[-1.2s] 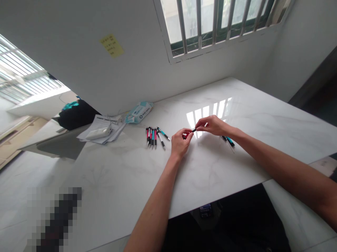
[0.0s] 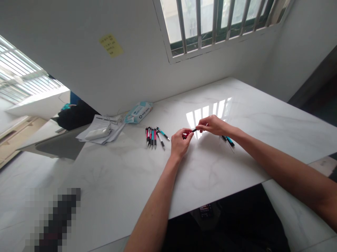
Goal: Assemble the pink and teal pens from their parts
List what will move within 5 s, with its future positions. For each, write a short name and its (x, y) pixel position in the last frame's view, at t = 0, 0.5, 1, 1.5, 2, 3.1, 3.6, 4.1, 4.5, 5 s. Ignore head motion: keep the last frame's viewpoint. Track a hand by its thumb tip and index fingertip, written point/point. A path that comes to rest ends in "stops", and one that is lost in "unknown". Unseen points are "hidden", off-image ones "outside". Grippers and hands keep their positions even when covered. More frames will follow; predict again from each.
pink pen with black grip: (190, 132) (190, 133) (190, 133) (190, 134) (190, 133) (188, 131) (186, 131) (163, 132) (159, 137) (159, 137)
left hand: (193, 133)/(193, 133) (193, 133)/(193, 133) (193, 133)/(194, 133) (194, 133)/(194, 134) (193, 133)/(194, 133) (190, 133)/(190, 131) (182, 130)/(182, 127) (170, 127)/(173, 126) (180, 128)/(182, 129) (184, 131)/(187, 130)
right hand: (196, 128)/(200, 132) (196, 130)/(198, 130) (197, 129)/(199, 131) (196, 130)/(199, 132) (197, 130)/(199, 132) (197, 130)/(197, 129) (197, 130)/(195, 127) (171, 134)/(171, 133) (207, 125)/(202, 122) (225, 141)/(213, 131)

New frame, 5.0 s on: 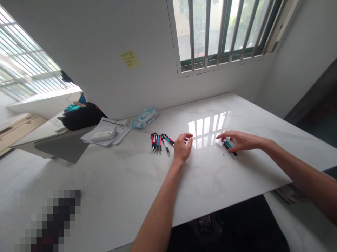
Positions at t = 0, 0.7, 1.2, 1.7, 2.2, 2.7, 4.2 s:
black pen grip section: (226, 146) (202, 140) (201, 140) (202, 140) (199, 140) (202, 141) (200, 139)
left hand: (191, 138)/(193, 137) (207, 144)/(205, 143) (204, 144)/(203, 142) (204, 144)/(205, 142) (202, 142)/(203, 141) (205, 144)/(205, 143) (203, 141)/(199, 136)
right hand: (229, 150)/(217, 140) (208, 149)/(203, 140) (223, 146)/(223, 145) (211, 140)/(210, 139) (202, 139)/(202, 139) (204, 138)/(210, 146) (204, 138)/(208, 147)

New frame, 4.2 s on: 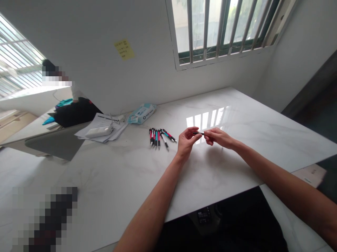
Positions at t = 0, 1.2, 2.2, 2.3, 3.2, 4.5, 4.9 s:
teal pen barrel: hidden (231, 137) (202, 136) (201, 136) (202, 138) (198, 132) (192, 129)
thin ink refill: hidden (226, 140) (226, 140) (226, 140) (217, 119) (204, 124) (203, 122)
left hand: (203, 134)/(199, 130) (201, 132)/(200, 130) (206, 137)/(204, 135) (205, 137)/(203, 135) (206, 139)/(205, 137) (199, 135)/(199, 134) (194, 131)/(192, 129)
right hand: (204, 132)/(208, 141) (227, 135)/(225, 132) (224, 137)/(228, 139) (229, 140)/(232, 142) (217, 125)/(216, 126) (199, 130)/(199, 132) (201, 128)/(200, 129)

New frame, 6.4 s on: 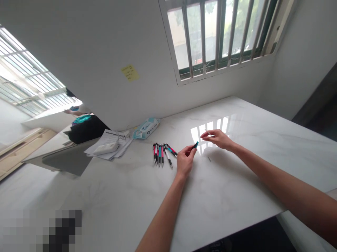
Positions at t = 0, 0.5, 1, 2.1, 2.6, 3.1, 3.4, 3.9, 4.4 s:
thin ink refill: (207, 135) (207, 131) (209, 124) (206, 132) (192, 132) (200, 135) (205, 138) (206, 139) (205, 141)
right hand: (203, 139)/(202, 139) (200, 138)/(200, 138) (208, 124)/(203, 132) (204, 133)/(200, 138) (212, 159)/(207, 156) (209, 139)/(207, 139) (213, 131)/(209, 129) (213, 135)/(208, 131) (209, 143)/(204, 139)

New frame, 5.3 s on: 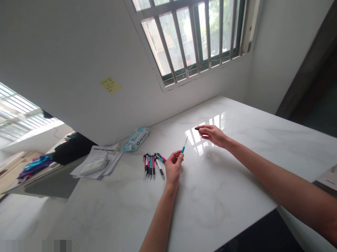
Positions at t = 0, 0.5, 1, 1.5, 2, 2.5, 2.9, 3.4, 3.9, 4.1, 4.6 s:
teal pen barrel: (182, 151) (185, 152) (188, 153) (184, 158) stops
black pen grip section: (197, 129) (199, 132) (195, 142) (189, 153) stops
thin ink refill: (186, 141) (191, 142) (192, 147) hidden hidden hidden hidden hidden hidden hidden hidden
left hand: (184, 154)/(182, 151) (185, 154)/(184, 151) (189, 156)/(189, 154) stops
right hand: (199, 130)/(197, 129) (198, 134)/(196, 133) (195, 145)/(192, 143) (193, 154)/(191, 152) (192, 155)/(191, 152) (192, 152)/(194, 153) (192, 152)/(195, 154) (192, 151)/(195, 154) (192, 151)/(196, 154) (194, 155)/(192, 152) (194, 153)/(193, 152)

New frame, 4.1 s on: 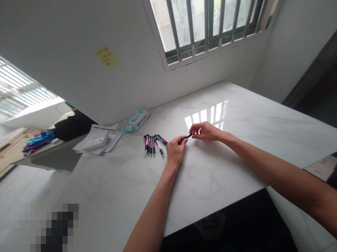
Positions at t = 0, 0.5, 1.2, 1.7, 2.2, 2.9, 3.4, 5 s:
pink pen with black grip: (164, 141) (164, 141) (164, 141) (164, 141) (164, 141) (164, 141) (169, 138) (171, 148)
left hand: (187, 139)/(188, 137) (186, 139)/(188, 137) (187, 139)/(188, 136) (187, 139)/(188, 137) (186, 138)/(185, 134) (173, 133)/(174, 130) (171, 138)/(167, 136) (161, 147)/(162, 148)
right hand: (192, 137)/(191, 135) (192, 136)/(192, 135) (190, 131)/(194, 137) (191, 136)/(192, 135) (190, 134)/(194, 135) (189, 142)/(191, 144) (192, 137)/(198, 140) (193, 139)/(195, 140)

